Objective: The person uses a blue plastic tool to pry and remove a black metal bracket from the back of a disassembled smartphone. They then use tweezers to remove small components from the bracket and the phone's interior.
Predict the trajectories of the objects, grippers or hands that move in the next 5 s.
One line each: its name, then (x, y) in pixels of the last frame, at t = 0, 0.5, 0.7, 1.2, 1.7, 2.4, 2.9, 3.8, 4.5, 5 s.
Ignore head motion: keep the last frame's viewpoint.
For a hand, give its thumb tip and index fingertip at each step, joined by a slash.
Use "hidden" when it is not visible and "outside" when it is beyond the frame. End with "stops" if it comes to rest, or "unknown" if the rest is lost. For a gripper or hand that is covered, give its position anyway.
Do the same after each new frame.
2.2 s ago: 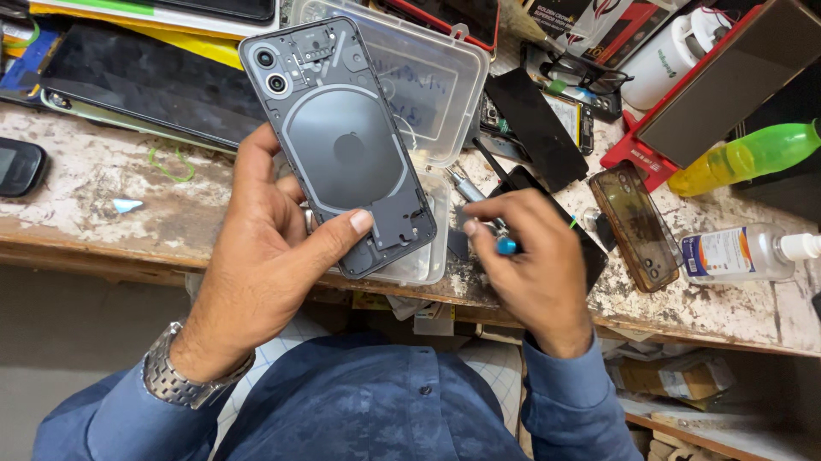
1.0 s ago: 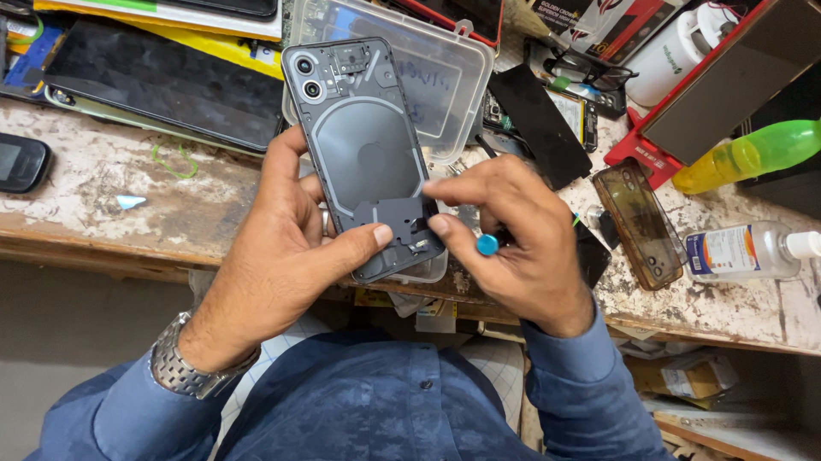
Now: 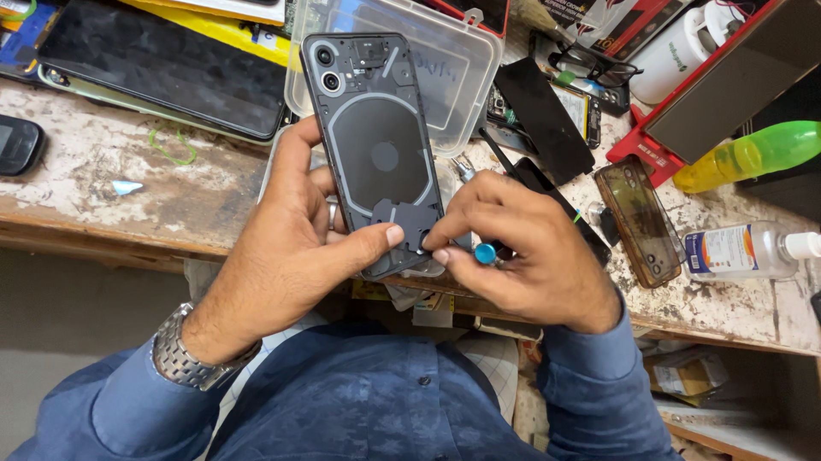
disassembled grey smartphone: (376, 154) (374, 154) (377, 152) (367, 144) (361, 139) (361, 150) (356, 150) (358, 152) stops
blue pry tool: (485, 254) (498, 259) (493, 278) (497, 214) (483, 232) stops
black tweezers: (499, 154) (499, 154) (499, 154) (499, 154) (510, 156) (595, 202) (488, 315) (482, 322) stops
left hand: (387, 232)/(345, 117) (387, 230)/(347, 121) (389, 234)/(347, 122) (386, 227)/(344, 116) (380, 225)/(336, 114) (378, 231)/(333, 112) (374, 235)/(323, 113) (376, 235)/(326, 116) (374, 237)/(328, 121) (375, 238)/(332, 124)
right hand: (446, 260)/(435, 241) (463, 262)/(438, 240) (464, 269)/(443, 243) (495, 229)/(487, 204) (524, 188)/(536, 176) (591, 208)/(631, 166) (451, 297)/(486, 294) (441, 301)/(474, 302) (437, 306)/(471, 307) (438, 306)/(472, 308)

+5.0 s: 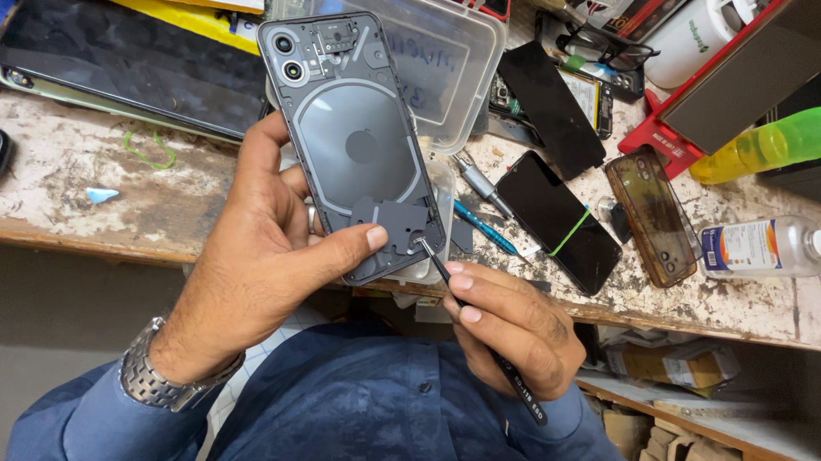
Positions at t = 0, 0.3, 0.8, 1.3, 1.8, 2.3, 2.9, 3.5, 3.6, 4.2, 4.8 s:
black tweezers: (484, 330) (484, 330) (486, 330) (496, 318) (529, 285) (532, 284) (546, 265) (610, 295) (644, 276) (535, 246) (531, 251)
right hand: (438, 303)/(473, 308) (437, 302)/(471, 306) (440, 299)/(473, 306) (448, 297)/(482, 291) (477, 278)/(509, 271) (487, 271)/(519, 265) (512, 267)/(537, 249) (545, 270)/(577, 265) (566, 262)/(601, 254) (499, 257)/(525, 235) (492, 255)/(522, 241)

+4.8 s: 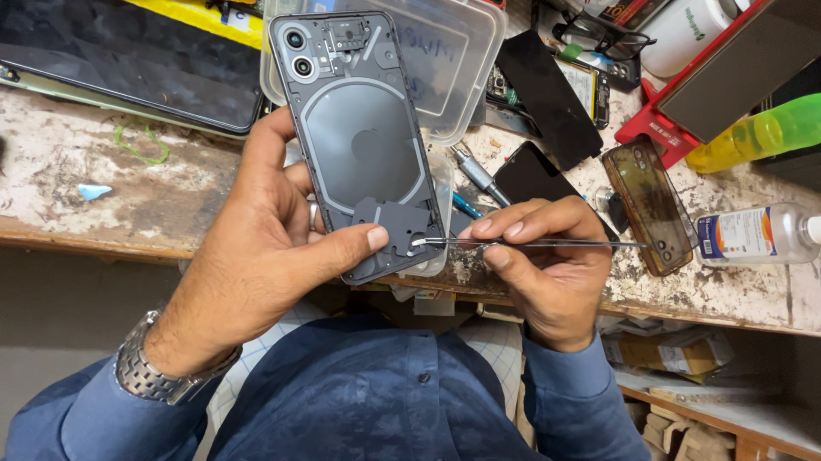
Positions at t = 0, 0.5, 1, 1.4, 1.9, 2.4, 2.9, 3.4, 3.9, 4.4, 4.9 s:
black tweezers: (529, 243) (535, 246) (528, 244) (528, 247) (531, 257) (533, 255) (524, 290) (481, 316) (481, 316) (497, 311) (493, 315)
right hand: (490, 248)/(520, 234) (492, 250)/(522, 236) (485, 251)/(511, 235) (485, 252)/(516, 240) (480, 260)/(512, 246) (483, 258)/(513, 247) (471, 278)/(504, 271) (443, 297)/(472, 303) (442, 297)/(470, 301) (449, 289)/(486, 290) (447, 290)/(481, 292)

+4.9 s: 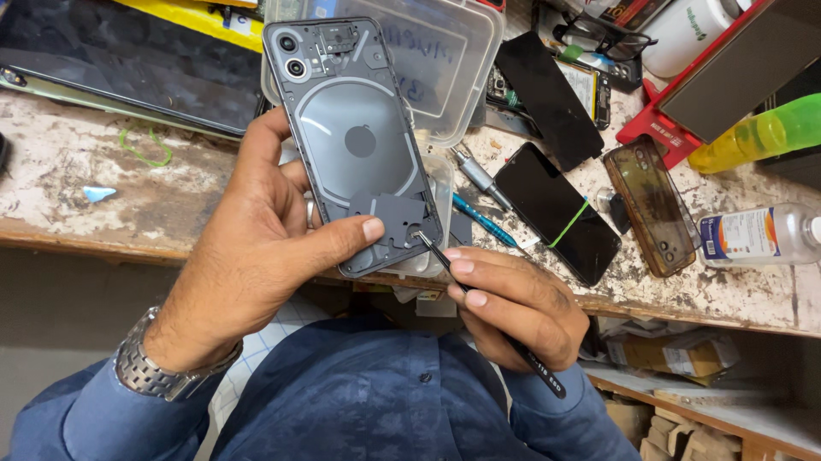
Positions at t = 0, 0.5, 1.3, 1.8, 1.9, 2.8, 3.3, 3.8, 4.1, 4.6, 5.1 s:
black tweezers: (491, 314) (498, 311) (495, 311) (470, 310) (467, 311) (454, 257) (433, 254) (513, 252) (506, 272) (489, 323) (500, 308)
black metal bracket plate: (395, 216) (395, 215) (393, 235) (399, 246) (399, 245) (391, 256) (390, 251) (387, 223) stops
tiny silver component: (416, 233) (418, 232) (415, 219) (398, 219) (395, 219) (399, 228) (401, 222) hidden hidden hidden hidden
left hand: (370, 226)/(319, 104) (367, 224)/(320, 103) (374, 235)/(389, 214) (383, 236)/(394, 218) (382, 234)/(392, 221) (384, 235)/(390, 226) (386, 237)/(390, 223) (386, 244)/(382, 191) (382, 237)/(382, 189) (375, 220)/(380, 185) (372, 226)/(381, 186)
right hand: (445, 289)/(479, 291) (449, 286)/(486, 290) (443, 279)/(481, 287) (426, 279)/(453, 287) (422, 282)/(449, 291) (419, 248)/(421, 220) (419, 235)/(423, 216) (475, 233)/(486, 227) (467, 245)/(473, 237) (444, 272)/(456, 264) (459, 260)/(468, 254)

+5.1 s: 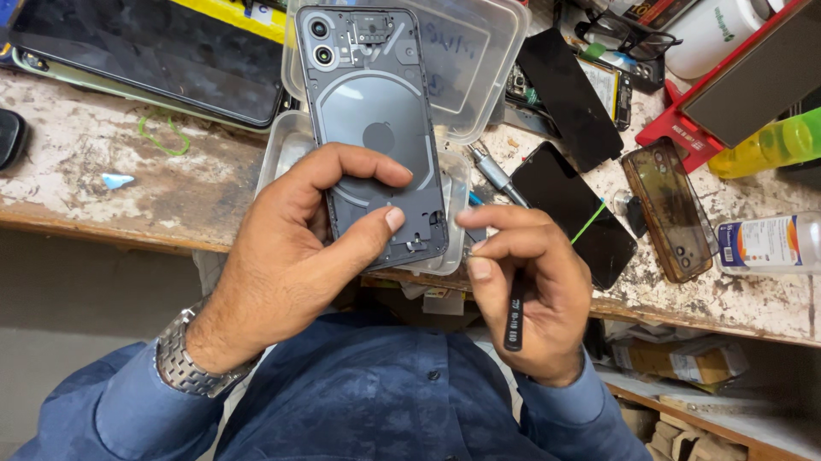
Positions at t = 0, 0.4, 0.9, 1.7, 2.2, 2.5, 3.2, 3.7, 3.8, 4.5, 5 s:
disassembled grey smartphone: (372, 136) (374, 139) (375, 139) (378, 146) (383, 148) (383, 149) (387, 144) (379, 139) (385, 140) (382, 144) (383, 150)
black tweezers: (517, 305) (519, 275) (563, 209) (535, 233) (526, 231) (541, 278) (481, 339) (444, 351) (474, 345) (488, 250) (460, 248)
black metal bracket plate: (409, 218) (413, 221) (424, 232) (425, 244) (413, 246) (413, 247) (409, 244) (403, 241) (406, 243) (407, 250) (405, 263)
left hand: (392, 219)/(401, 179) (398, 223)/(405, 180) (400, 227)/(408, 177) (412, 241)/(406, 223) (402, 240)/(385, 212) (399, 244)/(389, 206) (396, 247)/(397, 203) (393, 245)/(395, 190) (394, 247)/(397, 192) (390, 252)/(405, 229) (393, 251)/(406, 231)
right hand: (476, 255)/(486, 250) (473, 241)/(481, 234) (484, 224)/(483, 218) (460, 227)/(464, 217) (463, 227)/(470, 220) (475, 248)/(481, 238) (452, 276)/(464, 272) (442, 282)/(445, 272) (447, 278)/(454, 270) (443, 256)/(447, 250) (437, 255)/(438, 238)

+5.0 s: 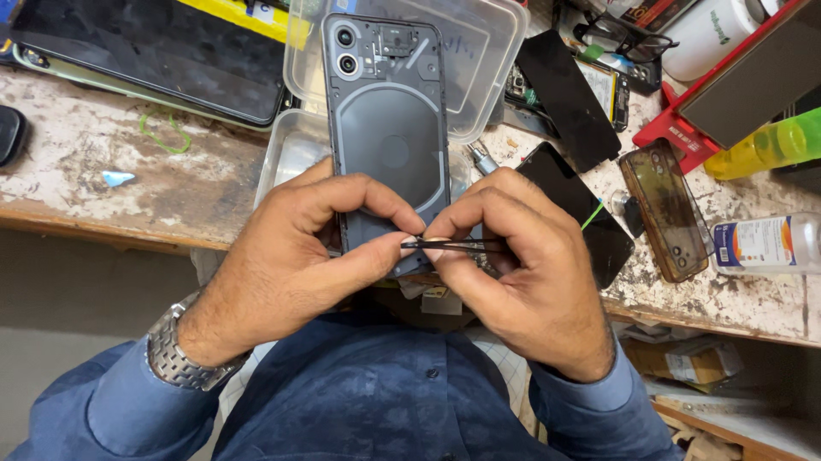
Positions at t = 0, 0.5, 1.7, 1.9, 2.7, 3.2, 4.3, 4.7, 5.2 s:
black tweezers: (464, 246) (454, 247) (458, 273) (462, 274) (520, 263) (544, 231) (463, 294) (465, 288) (587, 193)
black metal bracket plate: (409, 260) (409, 260) (414, 244) (411, 244) (400, 237) (397, 235) (395, 260) (395, 258) (411, 252)
tiny silver component: hidden hidden hidden hidden hidden hidden (424, 237) (461, 227) (506, 215)
left hand: (397, 248)/(410, 228) (398, 247)/(407, 226) (402, 255)/(419, 210) (402, 252)/(422, 206) (407, 256)/(422, 217) (405, 254)/(420, 222) (400, 246)/(408, 232) (402, 245)/(413, 223) (409, 245)/(417, 219)
right hand: (441, 252)/(442, 235) (438, 244)/(441, 230) (481, 268)/(445, 239) (476, 266)/(442, 242) (481, 247)/(478, 232) (467, 244)/(477, 231) (431, 242)/(442, 229) (439, 233)/(448, 221) (512, 222)/(511, 212)

